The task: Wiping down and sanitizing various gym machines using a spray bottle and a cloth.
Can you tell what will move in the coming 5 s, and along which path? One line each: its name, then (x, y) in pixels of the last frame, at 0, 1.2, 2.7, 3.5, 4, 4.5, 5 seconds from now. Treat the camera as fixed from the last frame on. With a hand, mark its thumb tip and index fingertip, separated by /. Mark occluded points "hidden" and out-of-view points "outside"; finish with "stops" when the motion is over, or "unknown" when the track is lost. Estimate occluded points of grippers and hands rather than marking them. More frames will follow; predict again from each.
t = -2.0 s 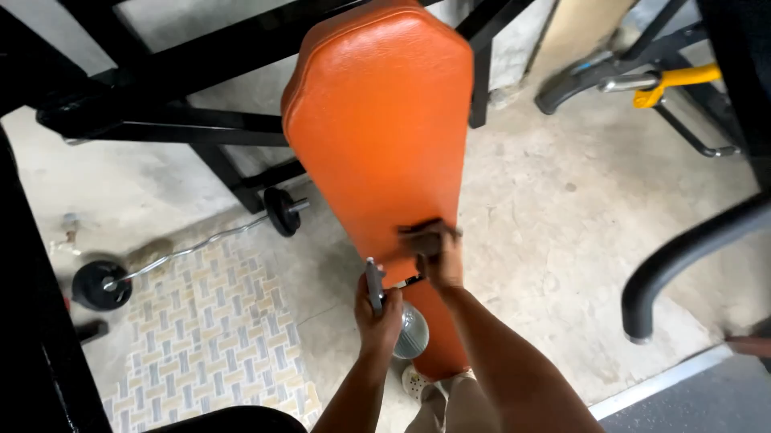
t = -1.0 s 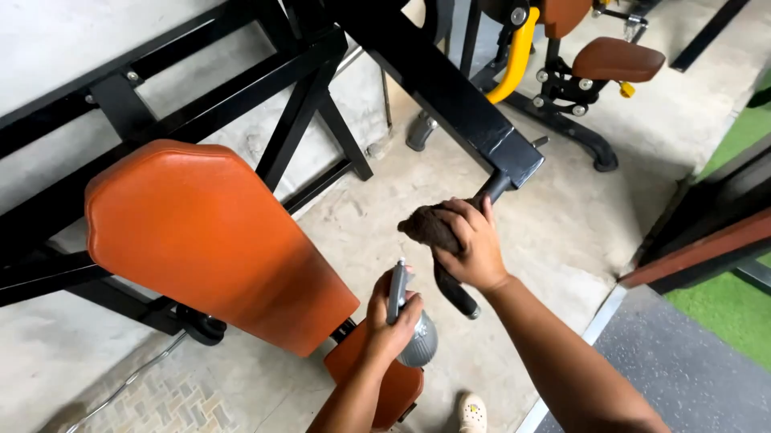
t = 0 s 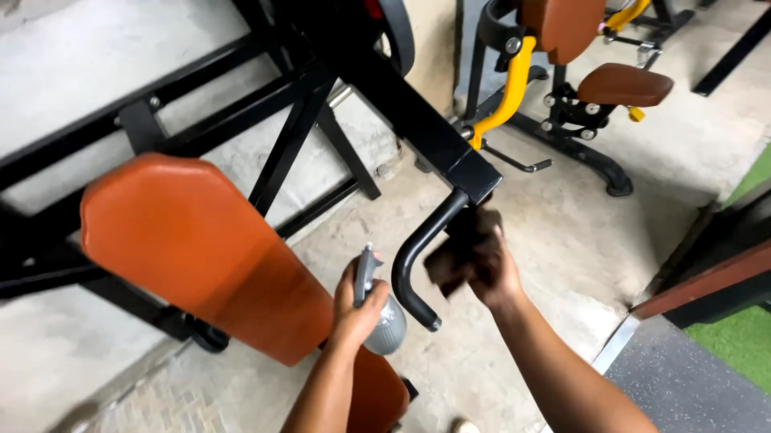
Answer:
grey spray bottle: (379, 313) (327, 362) (341, 388) (370, 382) (403, 346) (458, 274) (419, 220)
dark brown cloth: (464, 253) (390, 247) (410, 305) (449, 236) (431, 224) (520, 231) (495, 111)
left hand: (381, 282)/(377, 257) (336, 332)/(348, 304) (349, 356)/(356, 331) (381, 348)/(399, 320) (405, 308)/(408, 288) (454, 237)/(447, 207) (438, 164)/(428, 167)
right hand: (499, 233)/(474, 240) (387, 263)/(388, 238) (409, 315)/(414, 290) (474, 227)/(454, 223) (464, 217)/(437, 204) (514, 216)/(492, 232) (500, 136)/(513, 98)

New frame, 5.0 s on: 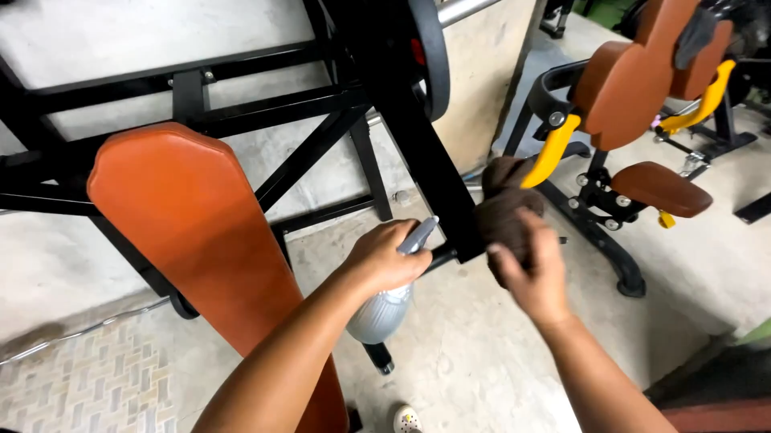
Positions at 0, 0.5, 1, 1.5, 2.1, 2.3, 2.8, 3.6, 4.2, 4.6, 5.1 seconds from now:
grey spray bottle: (385, 301) (392, 263) (397, 244) (399, 223) (366, 139) (361, 134) (359, 155) (398, 202) (471, 276) (505, 296) (526, 312)
dark brown cloth: (506, 216) (412, 108) (481, 227) (440, 142) (422, 138) (415, 130) (356, 63) (456, 194) (464, 178) (477, 211) (508, 262)
left hand: (425, 252)/(417, 247) (428, 220)/(424, 213) (423, 198)/(420, 192) (419, 173)/(412, 166) (382, 89)/(371, 87) (378, 88)/(366, 88) (377, 102)/(368, 105) (417, 152)/(411, 151) (466, 222)/(449, 217) (496, 243)/(472, 232) (523, 261)/(508, 254)
right hand: (502, 244)/(529, 210) (408, 142)/(402, 109) (502, 249)/(487, 220) (426, 176)/(413, 151) (395, 175)/(387, 133) (388, 164)/(379, 124) (349, 91)/(342, 49) (451, 230)/(437, 198) (469, 208)/(455, 181) (489, 254)/(469, 231) (518, 233)/(490, 236)

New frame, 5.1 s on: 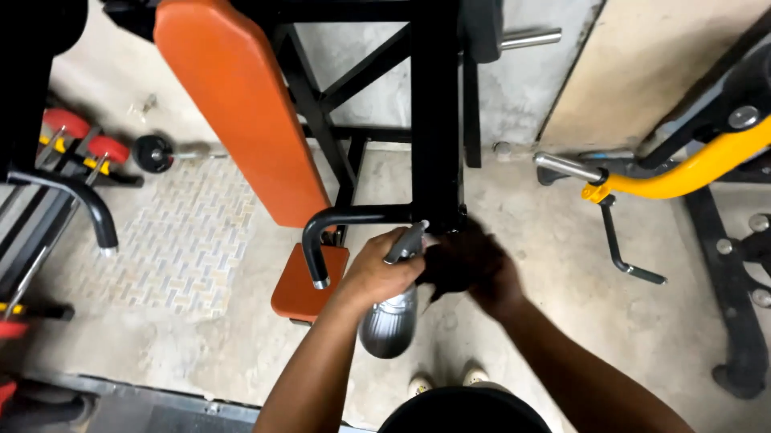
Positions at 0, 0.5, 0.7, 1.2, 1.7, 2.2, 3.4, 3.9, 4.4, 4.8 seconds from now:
grey spray bottle: (390, 308) (417, 288) (442, 267) (517, 238) (539, 231) (543, 150) (617, 30) (643, 29) outside outside
dark brown cloth: (458, 260) (524, 165) (452, 184) (469, 69) (490, 197) outside outside outside outside outside
left hand: (419, 260)/(420, 247) (440, 237)/(442, 223) (462, 210)/(452, 182) (516, 184)/(500, 169) (537, 173)/(518, 159) (553, 97)/(535, 68) outside outside outside outside
right hand: (486, 236)/(458, 225) (526, 178)/(532, 162) (457, 229)/(466, 188) (463, 106)/(477, 63) (503, 194)/(491, 187) (496, 23)/outside outside outside outside outside

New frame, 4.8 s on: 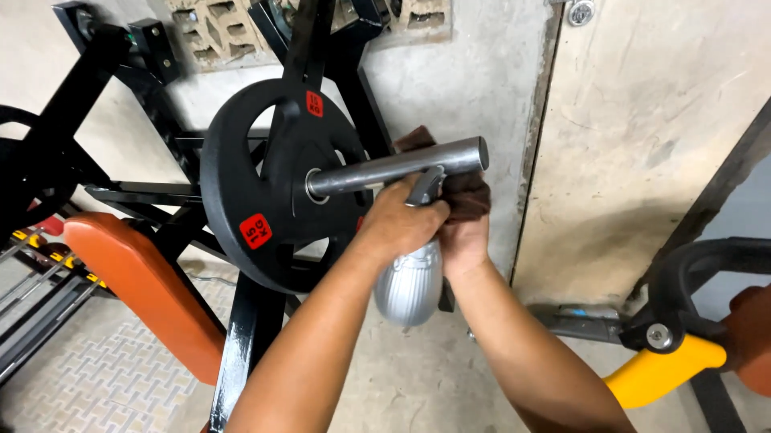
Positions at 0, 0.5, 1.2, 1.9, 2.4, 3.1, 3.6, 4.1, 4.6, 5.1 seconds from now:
grey spray bottle: (410, 271) (369, 283) (293, 335) (220, 355) (246, 354) (259, 407) (273, 429) (283, 403) (286, 404) (332, 381)
dark brown cloth: (452, 183) (486, 184) (384, 177) (200, 135) (234, 240) (346, 234) (359, 236) (317, 286) (294, 293) (318, 268)
left hand: (441, 206)/(435, 188) (404, 222)/(402, 203) (307, 275)/(312, 240) (197, 309)/(190, 274) (228, 321)/(219, 289) (252, 364)/(254, 334) (263, 388)/(264, 354) (274, 354)/(266, 323) (264, 367)/(250, 335) (316, 342)/(309, 312)
right hand: (479, 183)/(451, 169) (522, 155)/(502, 157) (361, 201)/(331, 164) (192, 158)/(206, 108) (259, 273)/(229, 231) (339, 240)/(355, 216) (347, 248)/(362, 223) (328, 322)/(315, 281) (288, 297)/(280, 280) (342, 285)/(317, 275)

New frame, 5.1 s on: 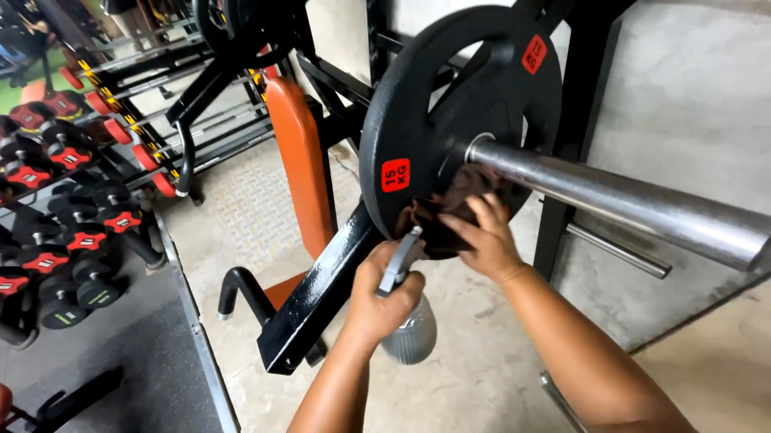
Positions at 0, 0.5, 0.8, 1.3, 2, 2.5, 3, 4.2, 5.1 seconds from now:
grey spray bottle: (407, 318) (441, 309) (443, 314) (428, 307) (364, 296) (360, 295) (342, 291) (344, 299) (352, 274)
dark brown cloth: (448, 214) (461, 202) (505, 201) (475, 230) (386, 112) (430, 47) (413, 50) (357, 202) (393, 157)
black 15 kg weight plate: (461, 138) (461, 138) (461, 138) (461, 138) (461, 138) (461, 138) (449, 131) (453, 141) (442, 122)
left hand: (413, 278)/(420, 249) (453, 272)/(460, 244) (454, 277)/(463, 251) (435, 273)/(441, 242) (357, 265)/(358, 234) (352, 261)/(356, 228) (335, 257)/(337, 221) (338, 274)/(343, 241) (346, 241)/(355, 210)
right hand: (459, 242)/(444, 221) (471, 238)/(465, 196) (523, 217)/(525, 181) (460, 264)/(469, 225) (375, 160)/(355, 108) (427, 24)/(446, 11) (391, 57)/(425, 33) (362, 223)/(394, 172) (396, 162)/(403, 119)

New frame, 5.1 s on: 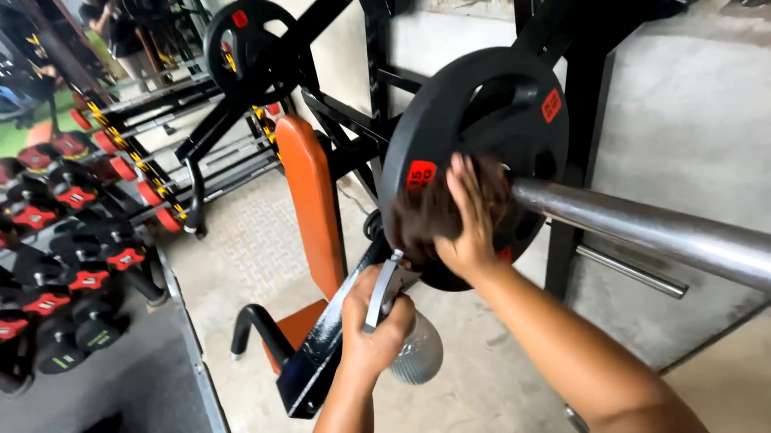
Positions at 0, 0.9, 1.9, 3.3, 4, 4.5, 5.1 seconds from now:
grey spray bottle: (408, 337) (361, 365) (443, 390) (463, 390) (457, 360) (445, 373) (435, 367)
dark brown cloth: (440, 210) (439, 216) (454, 282) (529, 319) (516, 166) (499, 231) (493, 229)
black 15 kg weight plate: (479, 171) (488, 180) (512, 198) (538, 200) stops
left hand: (400, 301)/(407, 268) (370, 322)/(379, 291) (448, 339)/(448, 309) (474, 342)/(469, 310) (458, 314)/(457, 283) (448, 325)/(448, 296) (441, 318)/(444, 288)
right hand: (440, 214)/(452, 174) (433, 277)/(392, 242) (453, 290)/(465, 248) (536, 293)/(556, 278) (471, 196)/(473, 170) (491, 267)/(485, 233) (479, 257)/(480, 232)

